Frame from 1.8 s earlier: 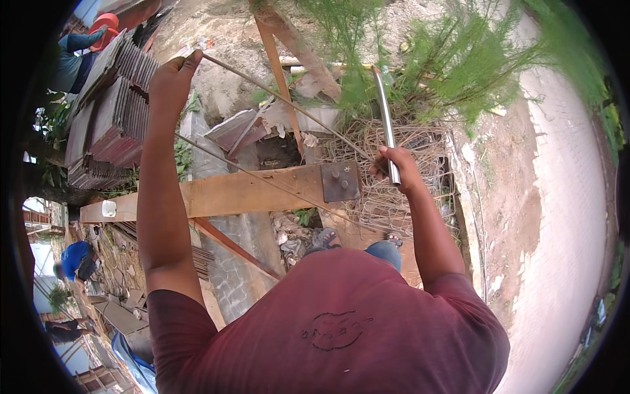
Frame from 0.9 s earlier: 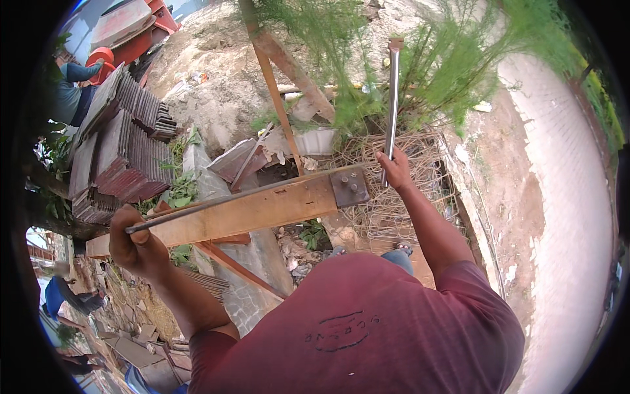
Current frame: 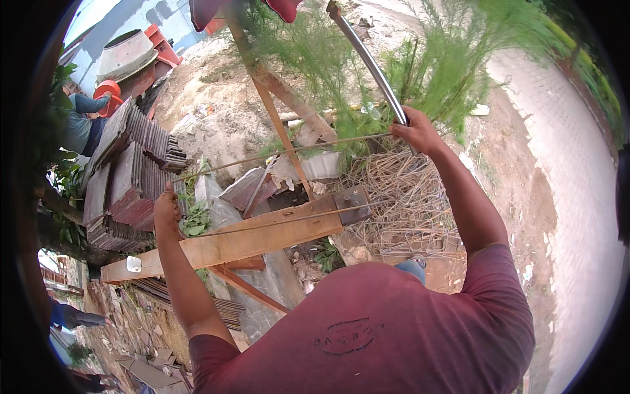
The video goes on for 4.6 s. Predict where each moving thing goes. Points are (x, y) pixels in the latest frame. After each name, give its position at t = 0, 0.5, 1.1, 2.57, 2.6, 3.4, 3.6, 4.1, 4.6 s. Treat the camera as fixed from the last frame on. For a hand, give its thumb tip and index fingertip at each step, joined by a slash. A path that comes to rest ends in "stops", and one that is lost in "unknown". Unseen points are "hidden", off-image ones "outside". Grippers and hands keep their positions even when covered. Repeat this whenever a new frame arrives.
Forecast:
steel pipe rebar bending lever: (372, 61) (358, 159) (354, 167) (393, 158) (391, 157) (414, 181) (430, 202) (424, 229) (393, 205)
bent rebar stirrup: (281, 152) (300, 216) (285, 218) (310, 221) (308, 221) (297, 225) (300, 221) (296, 217) (292, 208)
left hand: (168, 183)/(173, 197) (219, 240)/(217, 246) (222, 238)/(218, 242) (212, 239)/(205, 247) (212, 238)/(207, 246) (213, 241)/(198, 246) (216, 240)/(200, 245) (216, 238)/(202, 240) (218, 234)/(203, 239)
right hand: (389, 127)/(394, 123) (391, 194)/(398, 186) (386, 195)/(392, 188) (385, 122)/(384, 120) (384, 122)/(383, 120) (430, 158)/(431, 156) (454, 194)/(457, 193) (454, 236)/(457, 236) (399, 245)/(400, 242)

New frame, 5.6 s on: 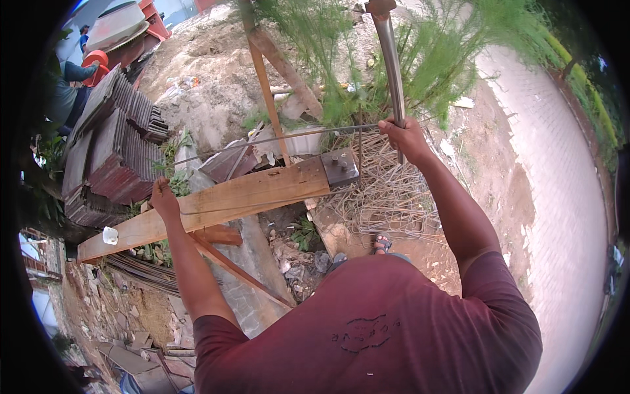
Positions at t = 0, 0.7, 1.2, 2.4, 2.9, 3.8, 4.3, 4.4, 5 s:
steel pipe rebar bending lever: (394, 74) (363, 130) (386, 132) (375, 123) (380, 129) (400, 179) (434, 156) (429, 149) (403, 147)
bent rebar stirrup: (266, 140) (270, 178) (280, 174) (297, 186) (286, 193) (269, 181) (275, 174) (276, 176) (304, 161)
left hand: (163, 179)/(166, 180) (200, 204)/(196, 205) (202, 194)/(198, 198) (194, 202)/(190, 206) (191, 204)/(182, 209) (195, 194)/(187, 195) (299, 233)/(297, 223) (295, 224)/(294, 215) (291, 217)/(296, 223)
right hand: (381, 127)/(383, 134) (365, 158)/(372, 166) (394, 169)/(402, 176) (369, 94)/(366, 95) (378, 101)/(379, 100) (430, 180)/(434, 184) (426, 191)/(433, 202) (425, 186)/(433, 197) (416, 181)/(423, 187)

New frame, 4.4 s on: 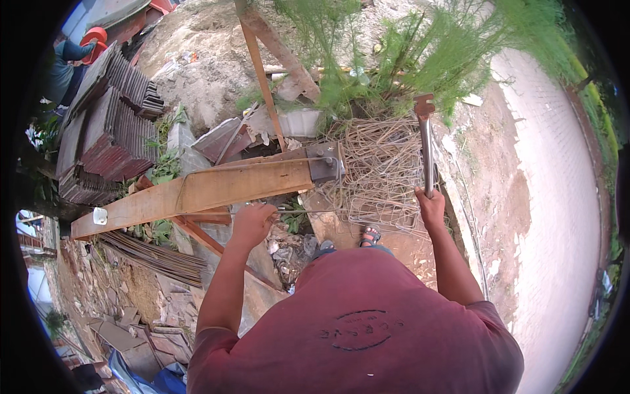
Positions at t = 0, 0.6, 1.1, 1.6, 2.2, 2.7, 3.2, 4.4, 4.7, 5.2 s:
steel pipe rebar bending lever: (427, 151) (400, 144) (287, 135) (285, 144) (345, 143) (411, 171) (427, 175) (416, 176) (402, 166) (383, 136)
bent rebar stirrup: (258, 165) (291, 150) (292, 153) (285, 160) (290, 161) stops
left hand: (274, 218)/(274, 209) (271, 209)/(276, 215) (281, 218)/(281, 223) (278, 220)/(286, 227) (275, 212)/(280, 222) stops
right hand: (418, 189)/(425, 202) (409, 182)/(416, 189) (334, 157)/(333, 151) (332, 158)/(336, 153) (389, 158)/(399, 166) (440, 185)/(448, 181) (444, 180)/(451, 175) (433, 180)/(437, 176) (419, 173)/(428, 169) (400, 127)/(400, 122)

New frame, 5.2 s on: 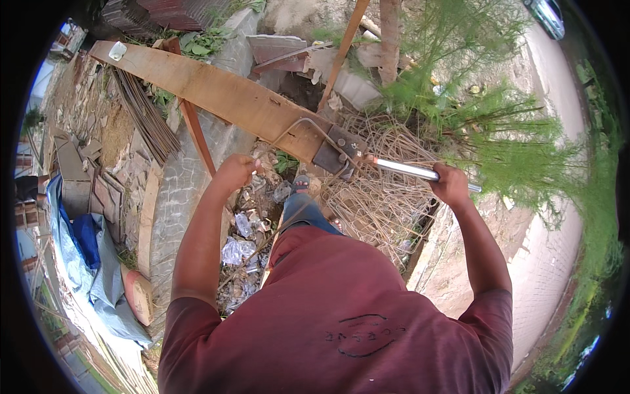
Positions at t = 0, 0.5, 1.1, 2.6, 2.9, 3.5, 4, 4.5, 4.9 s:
steel pipe rebar bending lever: (413, 171) (417, 150) (410, 151) (376, 214) (437, 254) (408, 291) (392, 309) (370, 298) (291, 189)
bent rebar stirrup: (315, 125) (318, 127) (311, 132) (323, 118) (312, 168) (310, 245) (421, 222) hidden hidden
left hand: (260, 162)/(259, 173) (260, 166)/(260, 176) (255, 167)/(255, 176) (276, 148)/(276, 159) (267, 162)/(273, 170) (286, 254)/(283, 250) (423, 232)/(434, 215) (229, 262)/(223, 257) (244, 291)/(243, 288)
right hand: (434, 178)/(438, 175) (431, 136)/(441, 137) (432, 150)/(433, 142) (382, 262)/(389, 277) (407, 291)/(402, 293) (346, 349)/(343, 357) (378, 322)/(374, 329) (369, 313)/(373, 313) (332, 225)/(345, 218)

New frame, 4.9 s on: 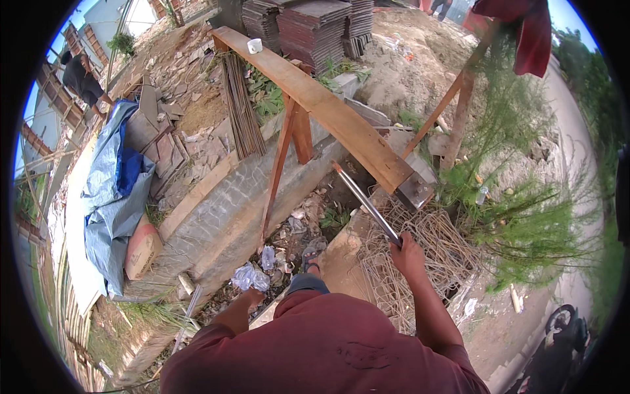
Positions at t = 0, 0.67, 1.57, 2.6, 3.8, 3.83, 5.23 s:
steel pipe rebar bending lever: (369, 207) (352, 118) (345, 116) (345, 121) (339, 119) (340, 126) (445, 209)
straight thin rebar rod: hidden hidden hidden (281, 196) (260, 157) (264, 161) (399, 182)
left hand: (258, 300)/(258, 297) (266, 228)/(266, 232) (271, 157)/(265, 160) (306, 245)/(306, 246) (269, 181)/(273, 180) (274, 187)/(277, 187) (335, 274)/(327, 261)
right hand: (390, 245)/(401, 242) (354, 130)/(368, 120) (347, 130)/(361, 118) (347, 137)/(361, 123) (346, 135)/(353, 132) (344, 139)/(351, 137) (434, 224)/(436, 225)

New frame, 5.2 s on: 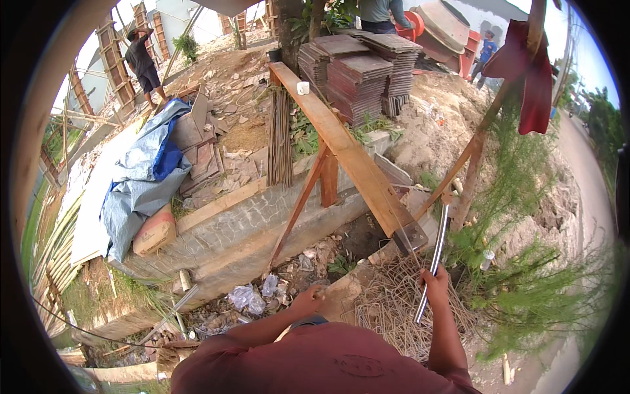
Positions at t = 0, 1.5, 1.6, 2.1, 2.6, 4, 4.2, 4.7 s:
steel pipe rebar bending lever: (436, 256) (461, 308) (465, 316) (460, 320) (470, 253) (402, 225) (412, 230) (452, 274)
left hand: (324, 300)/(320, 288) (352, 258)/(348, 246) (354, 246)/(351, 234) (391, 201)/(382, 185) stops
right hand: (423, 268)/(425, 270) (454, 321)/(456, 326) (459, 331)/(460, 336) (455, 333)/(456, 338) (453, 285)/(461, 285) (404, 258)/(411, 252) (410, 267)/(416, 267) (441, 300)/(445, 303)

